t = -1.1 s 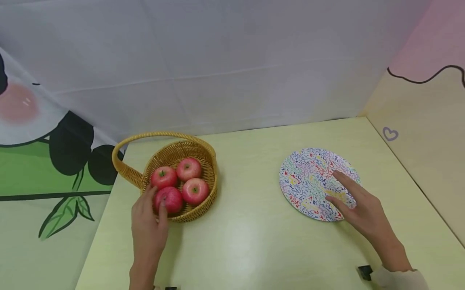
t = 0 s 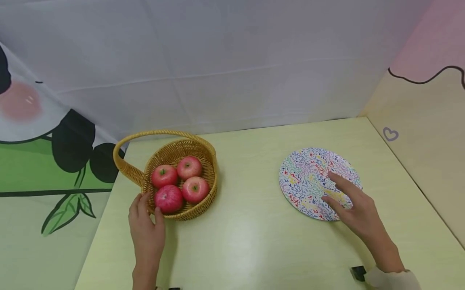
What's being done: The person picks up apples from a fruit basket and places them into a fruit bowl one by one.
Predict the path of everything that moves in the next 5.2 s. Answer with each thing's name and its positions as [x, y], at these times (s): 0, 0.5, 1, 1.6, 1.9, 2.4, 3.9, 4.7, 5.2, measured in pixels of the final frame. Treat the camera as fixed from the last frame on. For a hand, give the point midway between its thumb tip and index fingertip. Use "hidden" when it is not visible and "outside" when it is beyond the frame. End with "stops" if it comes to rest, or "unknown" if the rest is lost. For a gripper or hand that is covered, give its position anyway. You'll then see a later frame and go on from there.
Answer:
right hand: [320, 190] [313, 188] [305, 190] [294, 190] [286, 189] [271, 189] [226, 191] [193, 193] [182, 196]

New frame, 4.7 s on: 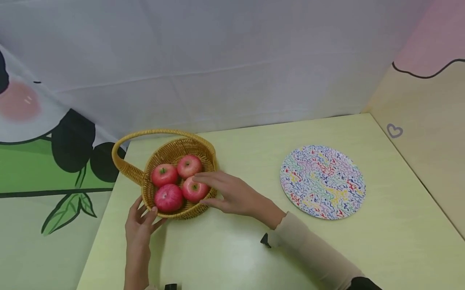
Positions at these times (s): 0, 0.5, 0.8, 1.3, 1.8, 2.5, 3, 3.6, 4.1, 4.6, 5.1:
right hand: [193, 193] [181, 196] [176, 196] [166, 198] [163, 199] [162, 197] [161, 197] [161, 197] [160, 195] [160, 192] [159, 187]

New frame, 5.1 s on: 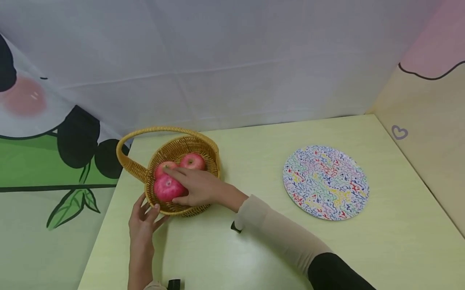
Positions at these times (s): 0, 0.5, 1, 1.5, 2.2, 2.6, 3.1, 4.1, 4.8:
dark pink-red apple: [169, 188] [177, 187] [189, 185] [203, 179] [230, 171] [247, 161] [270, 151] [310, 150] [328, 154]
right hand: [162, 185] [172, 185] [183, 185] [197, 180] [225, 172] [241, 161] [263, 151] [303, 150] [322, 152]

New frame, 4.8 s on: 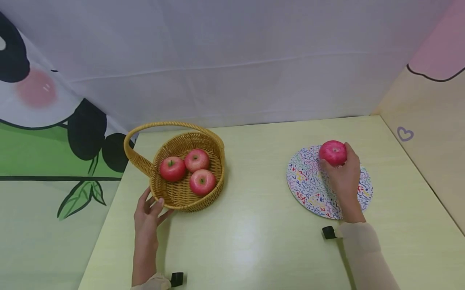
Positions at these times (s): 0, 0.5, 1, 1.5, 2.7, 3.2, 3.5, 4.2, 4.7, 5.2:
dark pink-red apple: [333, 154] [340, 157] stops
right hand: [327, 152] [334, 155] [336, 155] [336, 155] [338, 153] [341, 146] [337, 144] [320, 143] [312, 145] [303, 150]

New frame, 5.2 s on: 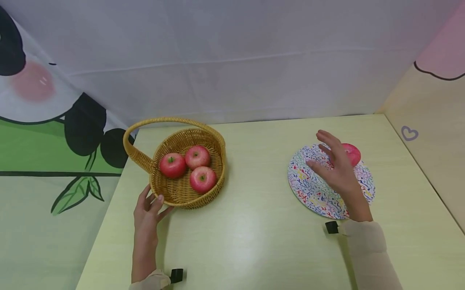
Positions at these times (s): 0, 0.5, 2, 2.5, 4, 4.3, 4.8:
right hand: [305, 148] [289, 155] [245, 168] [232, 171] [192, 163] [187, 162] [185, 155]

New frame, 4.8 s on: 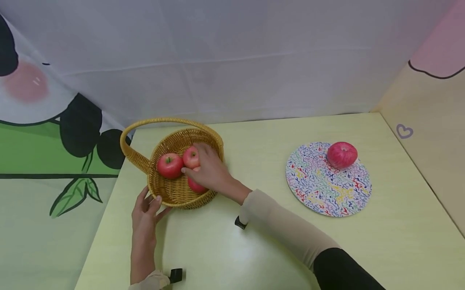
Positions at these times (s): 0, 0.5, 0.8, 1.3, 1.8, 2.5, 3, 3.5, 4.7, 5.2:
light red apple: [194, 158] [194, 158] [194, 158] [194, 158] [195, 157] [196, 157] [195, 153] [194, 148] [185, 156] [187, 164]
right hand: [183, 156] [185, 153] [185, 153] [186, 153] [187, 154] [188, 153] [189, 151] [187, 145] [177, 151] [180, 160]

